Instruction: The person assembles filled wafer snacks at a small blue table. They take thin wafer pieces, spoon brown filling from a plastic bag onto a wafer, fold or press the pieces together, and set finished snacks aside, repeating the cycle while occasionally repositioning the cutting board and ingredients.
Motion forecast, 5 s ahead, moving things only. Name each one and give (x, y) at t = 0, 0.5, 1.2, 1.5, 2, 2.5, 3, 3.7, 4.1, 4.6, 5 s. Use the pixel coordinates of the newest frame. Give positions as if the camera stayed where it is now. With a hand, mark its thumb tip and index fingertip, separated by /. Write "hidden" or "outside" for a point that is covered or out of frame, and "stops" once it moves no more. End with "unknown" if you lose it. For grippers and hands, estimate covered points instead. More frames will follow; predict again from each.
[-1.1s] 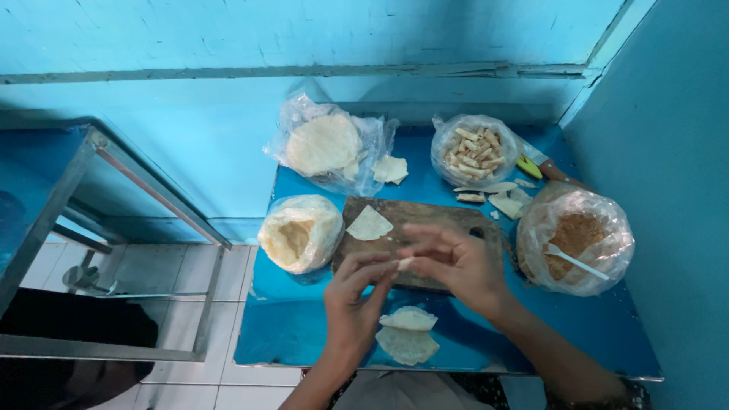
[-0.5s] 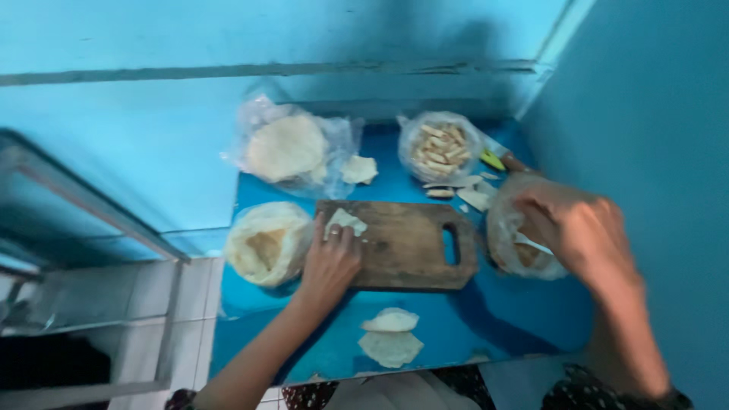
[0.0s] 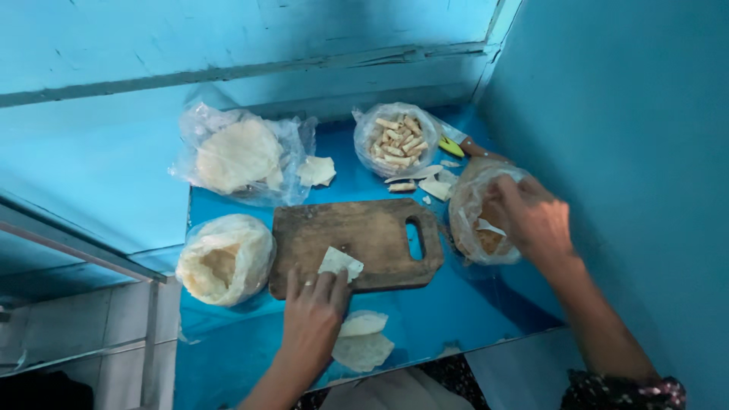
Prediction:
white plastic spoon: (493, 229) (491, 228) (487, 227) (485, 232) (501, 228) (524, 235) (522, 234) (402, 247) (371, 262) (362, 260) (370, 247)
left hand: (342, 298)/(343, 274) (321, 282)/(310, 277) (315, 279)/(313, 273) (313, 277)/(310, 263) (321, 274)/(312, 260) (317, 274)/(309, 260) stops
right hand: (492, 200)/(497, 192) (517, 242)/(514, 232) (512, 245)/(499, 230) (499, 246)/(496, 234) (503, 232)/(504, 223) (533, 237)/(532, 232) (529, 233)/(528, 229) (420, 243)/(409, 242) (374, 265)/(365, 261) (373, 265)/(361, 258) (378, 244)/(368, 241)

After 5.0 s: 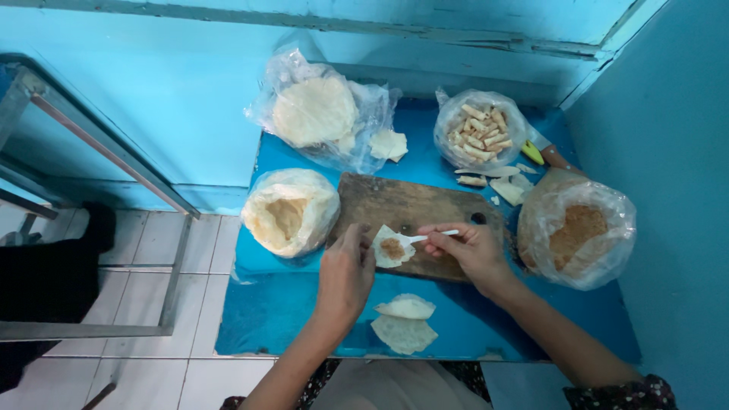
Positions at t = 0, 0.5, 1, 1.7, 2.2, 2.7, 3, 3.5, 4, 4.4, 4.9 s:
white plastic spoon: (426, 237) (424, 244) (422, 238) (622, 255) (581, 249) stops
left hand: (370, 252)/(367, 231) (373, 253)/(370, 233) (374, 253)/(372, 232) (367, 250)/(371, 240) (374, 255)/(372, 242) (385, 258)/(388, 244) (388, 257)/(389, 249) (389, 280)/(396, 254) (391, 270)/(394, 256) (390, 255)/(384, 250) (382, 259)/(385, 246)
right hand: (436, 236)/(425, 230) (428, 248)/(417, 240) (430, 234)/(422, 232) (630, 261)/(633, 257) (472, 268)/(470, 252) (418, 256)/(420, 243) (422, 255)/(428, 248) (421, 256)/(418, 246) (415, 278)/(411, 246) (399, 252)/(404, 239) (399, 266)/(399, 251)

